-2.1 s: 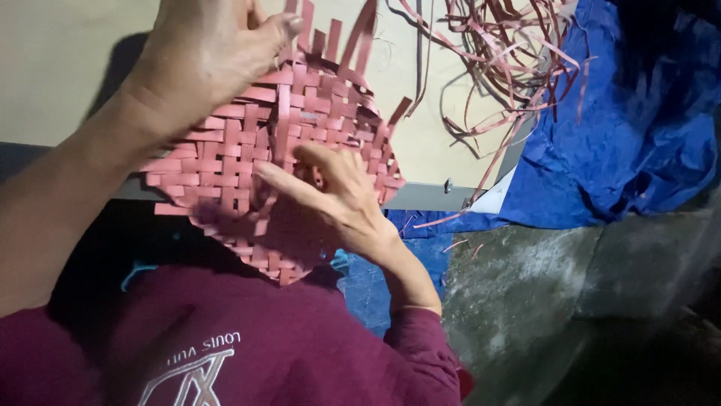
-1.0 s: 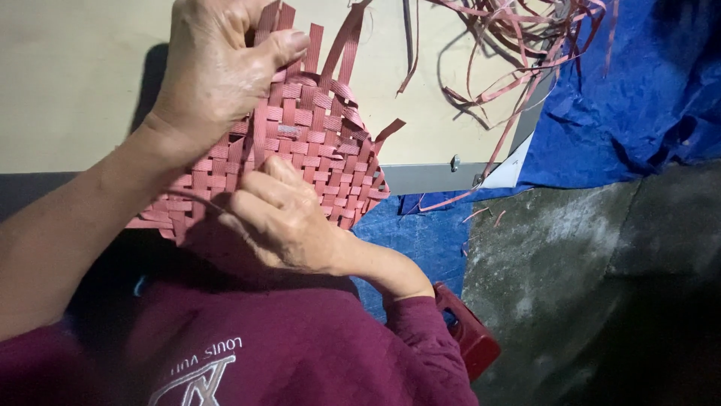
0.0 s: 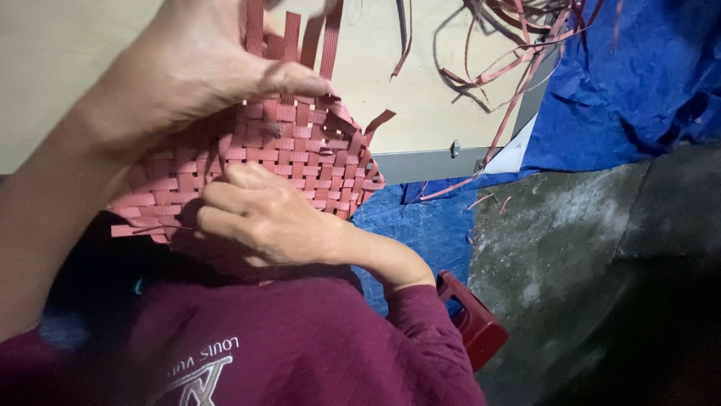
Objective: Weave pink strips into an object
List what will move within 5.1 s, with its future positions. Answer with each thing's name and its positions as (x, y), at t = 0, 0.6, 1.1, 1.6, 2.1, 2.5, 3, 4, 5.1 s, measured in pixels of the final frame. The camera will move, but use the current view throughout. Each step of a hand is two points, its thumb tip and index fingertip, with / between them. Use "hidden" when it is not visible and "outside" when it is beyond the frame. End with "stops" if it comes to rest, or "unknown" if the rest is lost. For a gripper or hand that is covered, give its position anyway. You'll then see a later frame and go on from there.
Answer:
pink woven strip panel: (250, 169) (245, 170) (247, 170) (245, 168) (242, 177) (244, 177) (245, 177) (253, 183) (248, 189)
left hand: (341, 86)/(316, 51) (308, 42)/(258, 54) (313, 44)/(301, 46) (296, 33)/(273, 61) (307, 28)/(258, 63) (225, 35)/(238, 44) (258, 71)/(244, 81) (280, 88)/(262, 86) (256, 81)/(247, 106)
right hand: (209, 223)/(226, 228) (342, 126)/(337, 115) (320, 82)/(333, 106) (303, 97)/(298, 64) (304, 101)/(282, 72) (305, 87)/(330, 71) (308, 96)/(346, 65) (327, 98)/(360, 54) (280, 93)/(286, 89)

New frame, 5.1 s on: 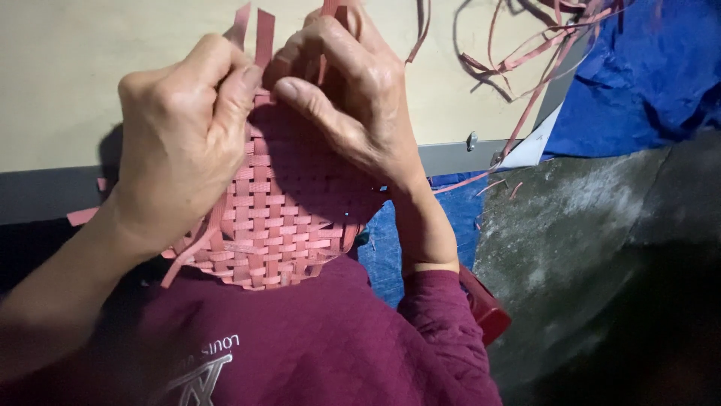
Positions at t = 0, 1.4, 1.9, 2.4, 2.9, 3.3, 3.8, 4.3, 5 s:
pink woven strip panel: (246, 184) (243, 190) (235, 189) (237, 188) (235, 186) (236, 183) (234, 182) stops
left hand: (253, 59)/(243, 89) (238, 94)/(225, 119) (277, 95)/(262, 81) (262, 76)/(239, 92) (261, 82)/(247, 86) (252, 81)/(251, 92) (257, 78)/(239, 64) (256, 84)/(260, 70) (262, 67)/(257, 69)
right hand: (278, 77)/(286, 70) (307, 100)/(281, 88) (297, 117)/(280, 94) (300, 102)/(287, 59) (283, 96)/(295, 94) (302, 89)/(294, 85) (303, 75)/(285, 59) (300, 61)/(284, 53) (319, 90)/(306, 95)

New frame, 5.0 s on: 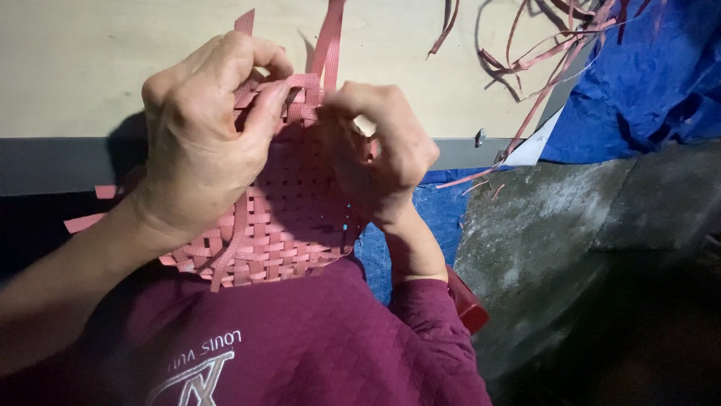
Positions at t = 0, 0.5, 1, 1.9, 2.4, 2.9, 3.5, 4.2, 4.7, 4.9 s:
pink woven strip panel: (244, 187) (244, 184) (254, 160) (252, 169) (257, 170) stops
left hand: (283, 70)/(281, 73) (262, 67)/(292, 70) (240, 23)/outside (175, 14)/(178, 6) (276, 44)/(279, 41) (286, 49)/(284, 48) (321, 107)/(275, 62) (292, 47)/(266, 54) (261, 36)/(261, 71) (249, 37)/(261, 69)
right hand: (339, 97)/(330, 103) (320, 90)/(328, 58) (304, 50)/(325, 7) (287, 74)/(303, 45) (370, 48)/(371, 15) (333, 46)/(340, 28) (320, 47)/(342, 73) (372, 60)/(371, 29) (330, 58)/(351, 54) (316, 65)/(341, 45)

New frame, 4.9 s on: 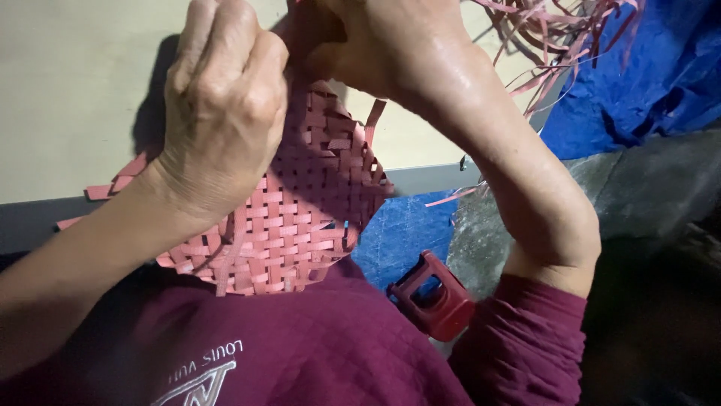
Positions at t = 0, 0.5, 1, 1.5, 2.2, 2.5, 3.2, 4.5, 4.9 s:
left hand: (241, 35)/(254, 69) (278, 64)/outside (273, 51)/(289, 13) (260, 61)/(291, 40) (293, 66)/(301, 70) (286, 42)/(264, 47) (251, 57)/(255, 60) (252, 74)/(294, 45) (262, 78)/(295, 44)
right hand: (310, 61)/(336, 40) (333, 47)/(309, 26) (332, 19)/(335, 38) (330, 59)/(324, 30) (313, 45)/(325, 64) (313, 47)/(325, 61) (299, 53)/(316, 61) outside/(429, 21) (400, 52)/(384, 41)

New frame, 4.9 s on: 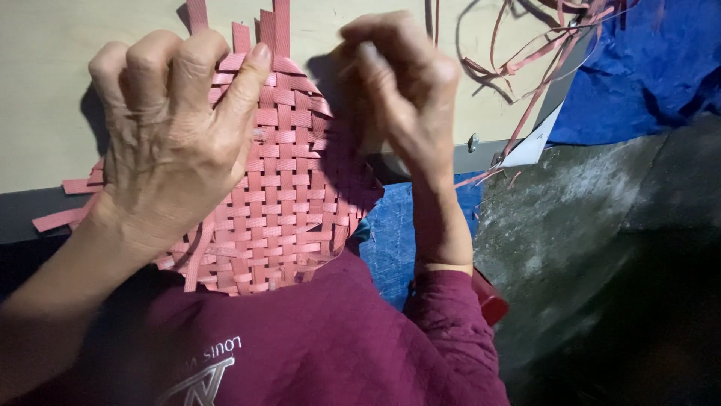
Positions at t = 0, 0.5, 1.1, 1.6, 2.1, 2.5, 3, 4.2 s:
pink woven strip panel: (238, 179) (238, 179) (230, 178) (225, 178) stops
left hand: (232, 82)/(259, 46) (244, 89)/(266, 53) (230, 81)/(260, 57) (285, 95)/(218, 57) (224, 44)/(234, 54) (222, 45)/(234, 63) (225, 45)/(227, 58) (253, 34)/(244, 17)
right hand: (362, 47)/(346, 36) (327, 59)/outside (277, 39)/(297, 56) (288, 41)/(297, 78) (322, 68)/(307, 48) (298, 76)/(275, 58) (385, 48)/(370, 17) (257, 59)/(269, 43)

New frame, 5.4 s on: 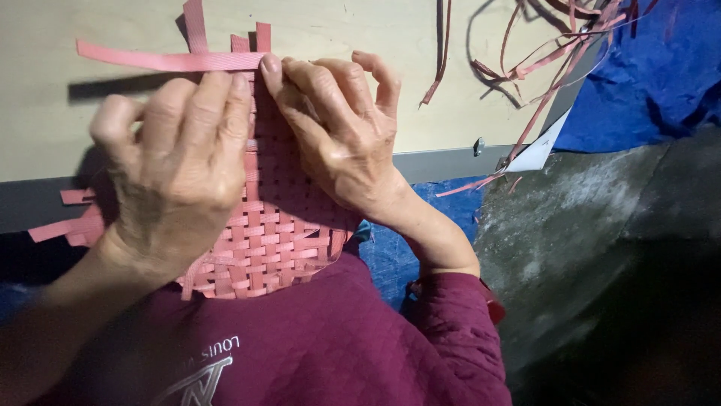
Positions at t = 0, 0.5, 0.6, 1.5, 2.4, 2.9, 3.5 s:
left hand: (243, 86)/(240, 85) (183, 7)/(179, 43) (177, 11)/(181, 30) (187, 70)/(175, 85) (238, 109)/(236, 118) (227, 102)/(247, 122) (228, 89)/(202, 139)
right hand: (282, 76)/(266, 60) (296, 81)/(274, 63) (302, 84)/(273, 62) (292, 67)/(273, 37) (265, 52)/(256, 31) (269, 54)/(256, 26) (274, 59)/(257, 29)

